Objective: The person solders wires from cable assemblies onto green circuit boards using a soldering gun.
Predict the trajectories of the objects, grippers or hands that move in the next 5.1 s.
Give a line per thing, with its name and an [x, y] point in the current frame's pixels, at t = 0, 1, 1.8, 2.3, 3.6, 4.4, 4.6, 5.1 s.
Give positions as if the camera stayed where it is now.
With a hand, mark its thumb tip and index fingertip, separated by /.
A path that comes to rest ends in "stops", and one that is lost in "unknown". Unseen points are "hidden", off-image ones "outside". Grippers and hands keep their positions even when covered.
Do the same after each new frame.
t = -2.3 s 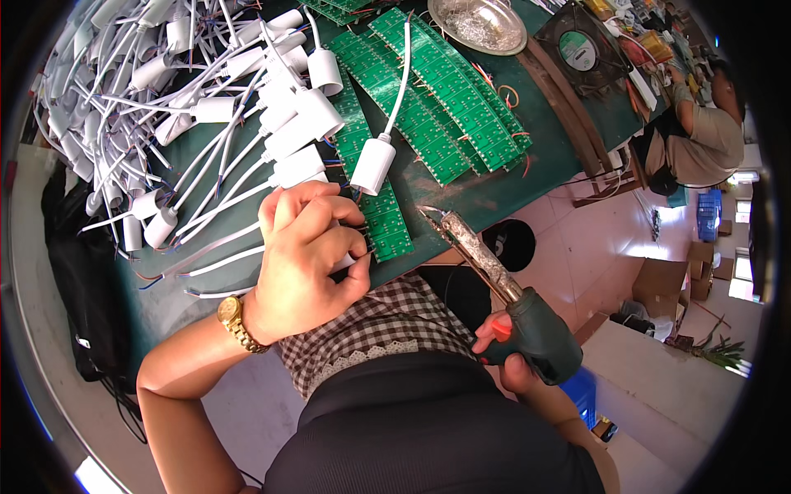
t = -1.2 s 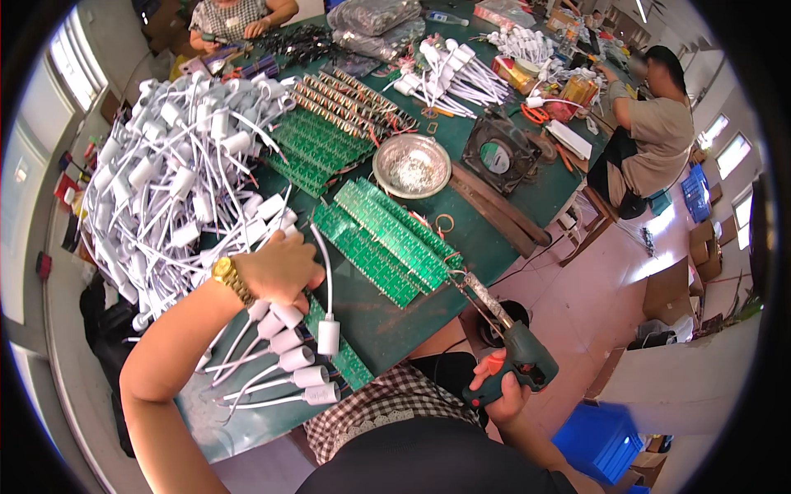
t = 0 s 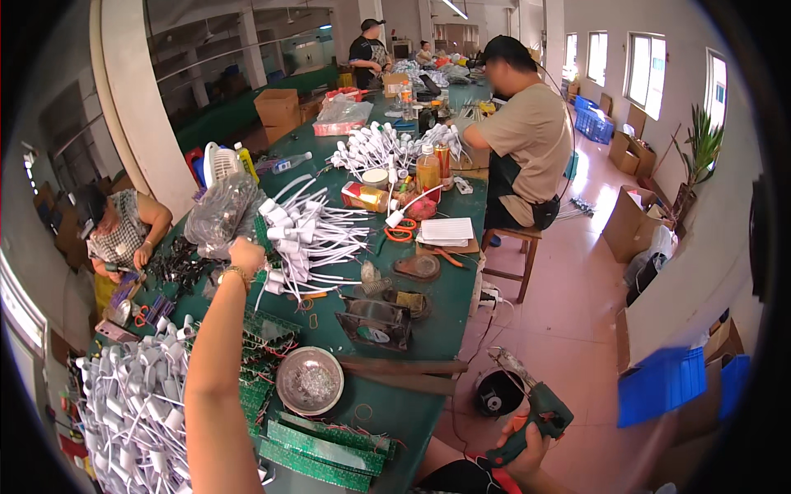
dark green soldering gun: [544, 403] [471, 440] [482, 448] [463, 457] [431, 467] [428, 459] [399, 449] [326, 445]
green circuit board strip: hidden [282, 463] [306, 490] stops
white lamp socket with cable: hidden hidden hidden hidden hidden [258, 469] [261, 481] [264, 484]
left hand: [253, 247]/[244, 234] outside/[360, 453] outside/[346, 473] [226, 443]/[220, 439] outside/[296, 493] [266, 468]/[261, 466] [269, 476]/[265, 477] [273, 480]/[269, 478]
right hand: [533, 421]/[520, 412] [473, 470]/[454, 452] [481, 479]/[468, 461] [465, 488]/[451, 472] outside/[418, 480] outside/[413, 473] [409, 491]/[393, 465] outside/[330, 459]

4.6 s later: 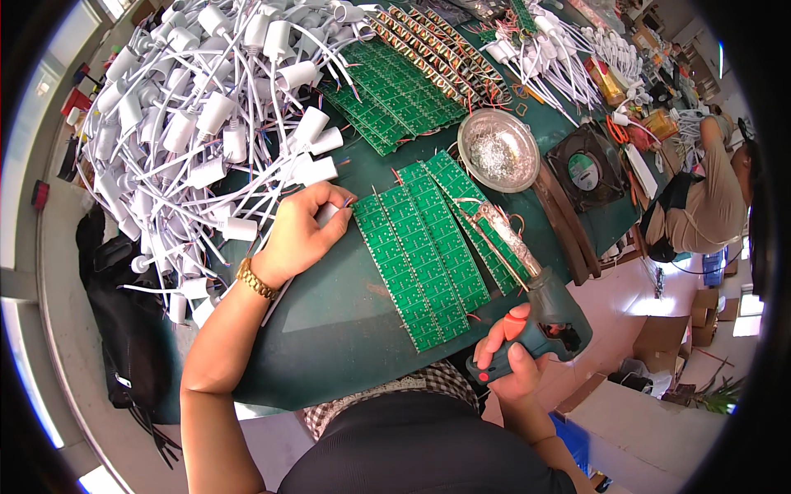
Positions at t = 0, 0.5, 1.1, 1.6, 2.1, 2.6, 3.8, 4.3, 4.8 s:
dark green soldering gun: [550, 296] [519, 229] [472, 251] [468, 279] [460, 276] [485, 253] [465, 268] [455, 272] [467, 270]
right hand: [515, 350]/[517, 307] [490, 305]/[485, 247] [454, 315]/[449, 281] [447, 335]/[447, 304] [444, 328]/[443, 308] [463, 310]/[458, 276] [445, 319]/[443, 300] [439, 327]/[440, 314] [446, 322]/[443, 302]

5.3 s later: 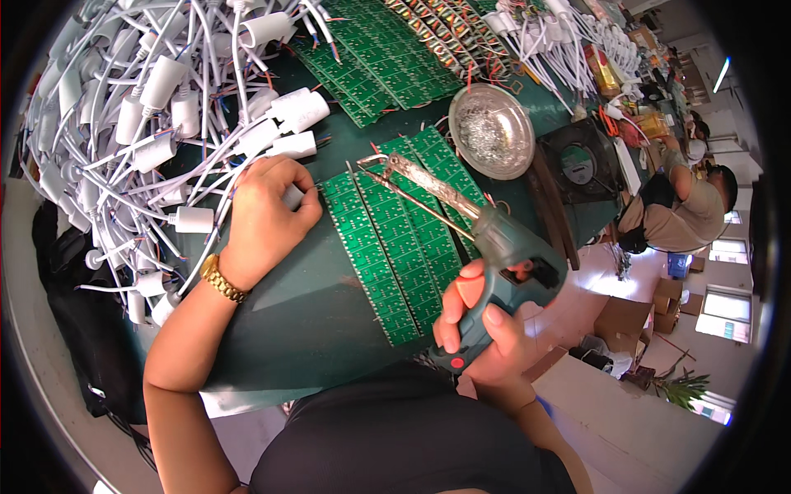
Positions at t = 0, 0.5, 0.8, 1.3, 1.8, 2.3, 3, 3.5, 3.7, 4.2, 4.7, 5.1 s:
dark green soldering gun: [504, 238] [524, 278] [526, 295] [496, 276] [471, 274] [469, 281] [451, 311] [448, 316] [460, 314] [491, 292] [474, 282] [462, 287]
white lamp socket with cable: [308, 112] [305, 169] [305, 204] [306, 258] [296, 242] [286, 226] [300, 231] [303, 229] [301, 229] [302, 227] [300, 222] [296, 229]
left hand: [301, 193]/[299, 189] [310, 124]/[314, 87] [290, 86]/[300, 67] [318, 259]/[307, 234] [306, 223]/[305, 215] [299, 220]/[297, 216] [308, 224]/[305, 219] [310, 224]/[305, 218] [307, 224]/[303, 219] [309, 222]/[305, 220] [306, 215]/[303, 220] [305, 226]/[300, 228]
right hand: [485, 312]/[464, 268] [495, 336]/[487, 294] [497, 350]/[490, 306] [464, 340]/[461, 297] [439, 341]/[438, 292] [442, 348]/[437, 297] [418, 361]/[418, 342] [416, 358]/[421, 346] [420, 359]/[427, 342] [448, 347]/[449, 298] [435, 337]/[435, 316] [432, 342]/[433, 319]

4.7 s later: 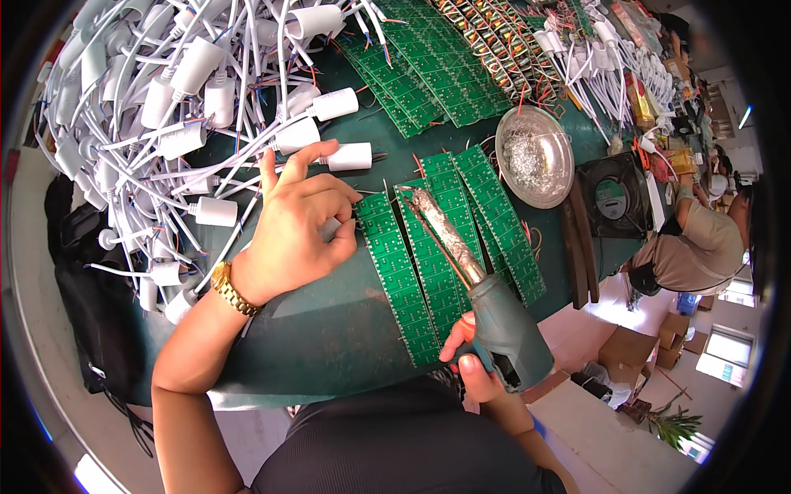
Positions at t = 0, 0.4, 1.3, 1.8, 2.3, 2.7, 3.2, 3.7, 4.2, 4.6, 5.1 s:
dark green soldering gun: [498, 309] [485, 311] [481, 313] [476, 324] [454, 322] [493, 322] [506, 287] [490, 305] [494, 316] [491, 318] [497, 325]
white lamp socket with cable: [350, 157] [350, 157] [350, 157] [350, 157] [350, 157] [350, 157] [350, 157] [350, 157] [342, 252] [338, 337] [319, 297]
left hand: [336, 222]/[332, 227] [333, 233]/[329, 236] [335, 239]/[337, 234] [337, 235]/[341, 229] [337, 235]/[340, 230] [338, 236]/[341, 231] [339, 231]/[342, 225] [338, 210]/[343, 194] [333, 102]/[336, 92] [348, 320]/[350, 298] [335, 280]/[343, 274]
right hand: [453, 359]/[456, 338] [448, 362]/[453, 340] [444, 361]/[448, 341] [442, 372]/[443, 342] [428, 372]/[431, 352] [448, 374]/[451, 345] [478, 352]/[465, 305] [455, 360]/[452, 311] [457, 371]/[451, 316] [453, 378]/[452, 321] [459, 384]/[458, 326]

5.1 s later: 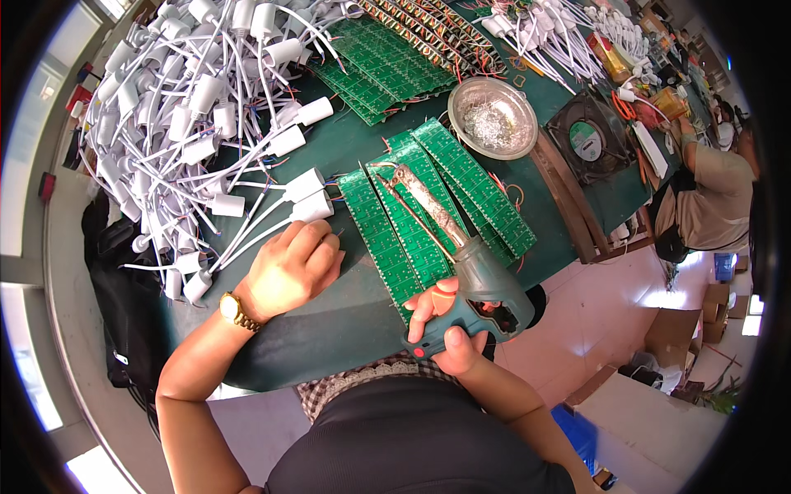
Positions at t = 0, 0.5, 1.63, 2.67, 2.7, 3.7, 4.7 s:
dark green soldering gun: [481, 270] [482, 270] [473, 313] [457, 315] [459, 313] [470, 304] [481, 257]
white lamp socket with cable: [305, 250] [302, 238] [332, 226] hidden hidden hidden [317, 220]
left hand: [333, 256]/[334, 244] [317, 257]/[322, 241] [340, 231]/[342, 222] [341, 228]/[342, 217] [341, 228]/[343, 218] [342, 227]/[340, 218] [352, 250]/[336, 230]
right hand: [451, 337]/[443, 277] [455, 339]/[442, 281] [438, 369]/[434, 325] [428, 358]/[436, 330] [429, 360]/[437, 331] [439, 357]/[446, 329] [465, 309]/[443, 271]

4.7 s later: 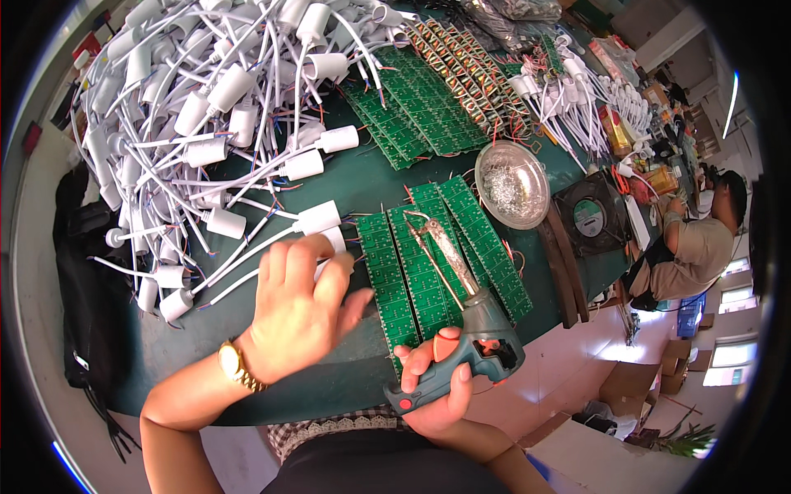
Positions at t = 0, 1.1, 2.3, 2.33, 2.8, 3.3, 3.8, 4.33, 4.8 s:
dark green soldering gun: [486, 321] [477, 349] [461, 362] [474, 358] [469, 378] [455, 387] [450, 387] [488, 374] [489, 357]
white lamp socket with cable: hidden [165, 110] [339, 261] [342, 259] [331, 281] [339, 285] [338, 285] [339, 285] [347, 283]
left hand: [357, 299]/[346, 278] [207, 97]/[179, 64] [340, 274]/[351, 266] [342, 272]/[355, 264] [344, 278]/[346, 271] [351, 282]/[355, 275] [348, 283]/[353, 277] [345, 281]/[352, 274] [353, 285]/[358, 270]
right hand: [466, 369]/[445, 330] [446, 397]/[439, 348] [429, 412]/[429, 365] [442, 411]/[440, 362] [442, 421]/[435, 378] [418, 425]/[420, 392] [416, 426]/[415, 399] [448, 423]/[451, 371] [467, 405]/[456, 359]

